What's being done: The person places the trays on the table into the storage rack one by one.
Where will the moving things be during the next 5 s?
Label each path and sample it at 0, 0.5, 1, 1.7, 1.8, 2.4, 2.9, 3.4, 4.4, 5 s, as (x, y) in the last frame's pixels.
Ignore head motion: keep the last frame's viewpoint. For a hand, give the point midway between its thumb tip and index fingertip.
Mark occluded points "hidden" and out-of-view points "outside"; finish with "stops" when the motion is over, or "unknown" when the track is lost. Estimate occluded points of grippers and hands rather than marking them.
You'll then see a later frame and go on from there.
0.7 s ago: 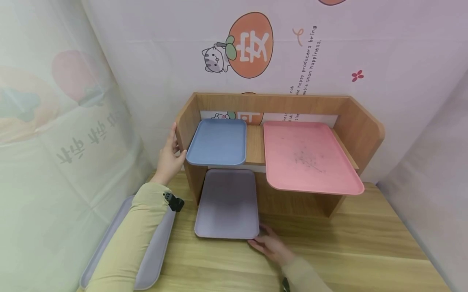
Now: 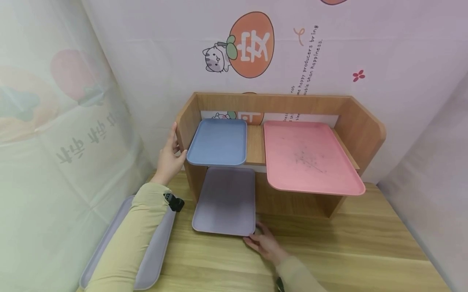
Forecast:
large purple tray: (134, 242) (134, 242) (134, 242) (134, 242) (134, 242) (134, 242) (134, 242) (141, 238) (158, 234) (158, 237)
right hand: (257, 231) (295, 236) (384, 174) (380, 135) stops

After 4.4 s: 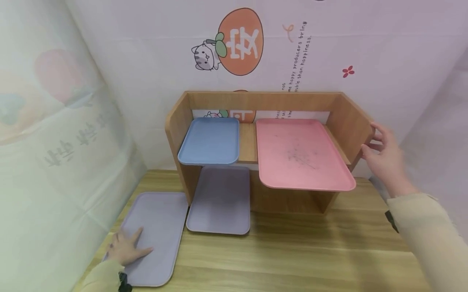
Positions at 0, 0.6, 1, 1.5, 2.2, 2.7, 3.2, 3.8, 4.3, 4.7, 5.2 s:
large purple tray: (149, 237) (149, 239) (150, 242) (152, 242) (142, 244) (180, 249) (232, 235) (277, 225) (294, 232) stops
left hand: (149, 239) (134, 244) (127, 243) (129, 238) (108, 242) (147, 240) (203, 222) (251, 218) (268, 226) (268, 231) (266, 235)

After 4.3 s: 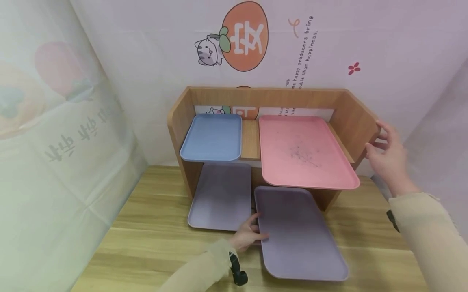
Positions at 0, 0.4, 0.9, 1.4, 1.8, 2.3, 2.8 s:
left hand: (269, 224) (269, 229) (267, 233) (275, 248) (286, 271) (286, 270) unknown

